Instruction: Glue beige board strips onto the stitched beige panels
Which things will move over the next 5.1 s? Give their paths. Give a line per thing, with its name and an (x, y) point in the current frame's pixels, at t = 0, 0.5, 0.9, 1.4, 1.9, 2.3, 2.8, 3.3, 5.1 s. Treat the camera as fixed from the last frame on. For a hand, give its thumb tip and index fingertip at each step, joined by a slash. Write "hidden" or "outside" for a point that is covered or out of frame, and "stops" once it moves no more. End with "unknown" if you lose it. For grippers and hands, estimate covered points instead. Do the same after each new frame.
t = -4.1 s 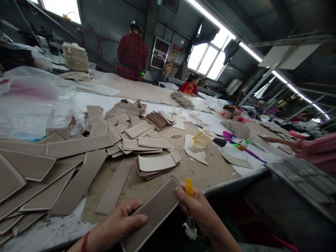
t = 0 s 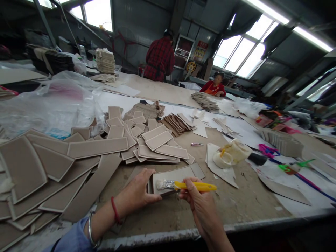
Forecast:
yellow-handled glue brush: (185, 185) (210, 184) (281, 236) outside outside (185, 234) (216, 227) outside hidden
pale beige stitched panel: (174, 179) (174, 179) (177, 183) (181, 191) (180, 230) (175, 220) stops
beige board strip: (134, 175) (134, 175) (134, 175) (134, 175) (134, 175) (134, 175) (134, 175) (134, 175) (124, 191)
left hand: (157, 198)/(156, 174) (156, 195)/(157, 174) (163, 196)/(166, 176) (161, 182)/(160, 165) (163, 236)/(154, 208) (147, 237)/(151, 205) (147, 234)/(150, 209) (148, 236)/(150, 210) (119, 207)/(118, 190)
right hand: (187, 178)/(186, 179) (207, 179)/(206, 180) (264, 216)/(259, 210) unknown

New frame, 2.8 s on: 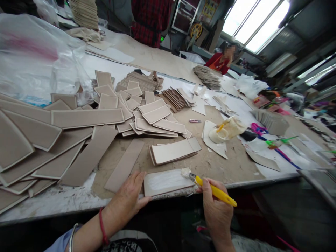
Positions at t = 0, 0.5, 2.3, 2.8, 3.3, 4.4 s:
yellow-handled glue brush: (208, 187) (169, 224) hidden hidden (175, 244) (181, 185)
beige board strip: (124, 165) (124, 165) (123, 161) (106, 176) (148, 238) (167, 182)
left hand: (146, 194)/(149, 176) (147, 195)/(148, 176) (118, 175)/(116, 160) (87, 203)/(91, 179) outside (148, 195)/(149, 172)
right hand: (206, 181)/(204, 182) (166, 215)/(162, 211) unknown

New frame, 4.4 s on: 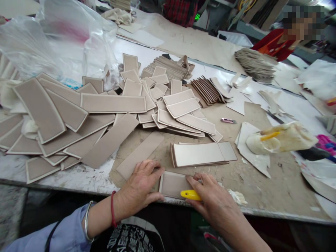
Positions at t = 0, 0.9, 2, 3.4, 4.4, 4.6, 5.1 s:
yellow-handled glue brush: (202, 196) (199, 195) (197, 192) (225, 209) stops
left hand: (162, 196)/(166, 172) (162, 197)/(165, 175) (163, 195)/(170, 188) stops
right hand: (194, 197)/(186, 180) (193, 197)/(185, 179) (190, 197)/(187, 182) (223, 202)/(218, 189) (227, 204)/(217, 188) (223, 201)/(216, 188) (226, 202)/(216, 188)

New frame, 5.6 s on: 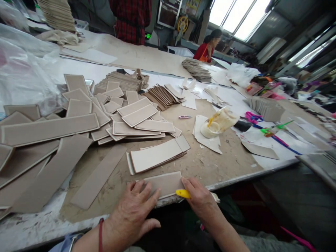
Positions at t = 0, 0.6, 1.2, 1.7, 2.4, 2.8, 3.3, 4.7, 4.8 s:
yellow-handled glue brush: (189, 195) (200, 197) (178, 216) (157, 234) (208, 217) outside (205, 249) (205, 227) (205, 227)
pale beige stitched panel: (160, 187) (160, 187) (160, 187) (160, 187) (161, 208) (169, 225) (162, 235) (150, 235) (147, 232)
beige board strip: (160, 185) (160, 185) (160, 185) (160, 185) (160, 204) (167, 217) (161, 225) (152, 228) (150, 226)
left hand: (158, 222)/(160, 192) (160, 210)/(165, 187) (164, 237)/(160, 194) (141, 191)/(148, 183) (156, 208)/(145, 208) (156, 244)/(152, 230) outside/(172, 242) outside outside
right hand: (190, 189)/(182, 180) (195, 187)/(190, 176) (178, 204)/(171, 187) (161, 215)/(151, 198) (199, 207)/(197, 189) (212, 219)/(200, 221) (188, 224)/(183, 220) (188, 210)/(191, 225) (190, 208)/(189, 223)

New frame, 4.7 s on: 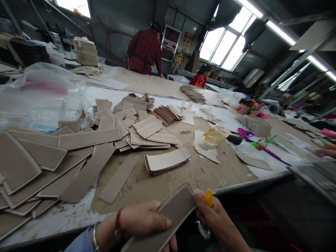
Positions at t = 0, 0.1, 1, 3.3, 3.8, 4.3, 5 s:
yellow-handled glue brush: (207, 209) (206, 207) (202, 178) (226, 139) (219, 179) (201, 189) (206, 195)
pale beige stitched panel: (165, 220) (164, 217) (169, 189) hidden hidden hidden hidden
beige board strip: (165, 220) (164, 217) (169, 190) (150, 135) stops
left hand: (177, 225)/(174, 247) (175, 217)/(174, 242) unknown
right hand: (193, 196)/(196, 211) (195, 193)/(195, 209) (191, 167)/(191, 179) (224, 138)/(223, 138) (218, 176)/(216, 174) (196, 185)/(196, 185) (197, 193)/(195, 189)

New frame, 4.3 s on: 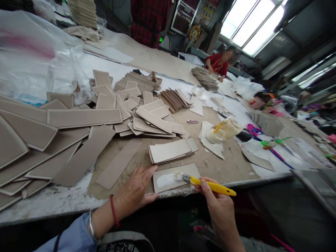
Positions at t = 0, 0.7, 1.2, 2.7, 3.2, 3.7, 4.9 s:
yellow-handled glue brush: (206, 184) (215, 195) (209, 183) hidden hidden (203, 219) (180, 186)
pale beige stitched panel: (176, 178) (176, 178) (176, 178) (176, 178) (176, 178) (174, 176) (168, 186)
beige board strip: (119, 164) (119, 164) (119, 164) (105, 181) (126, 244) (180, 216) (166, 185)
left hand: (153, 191)/(157, 168) (154, 190)/(157, 169) (154, 191)/(156, 169) (86, 207)/(91, 180) outside/(126, 243) (163, 202)/(158, 170) (146, 201)/(150, 174)
right hand: (202, 180)/(200, 178) (205, 191)/(202, 186) (206, 182)/(204, 178) unknown

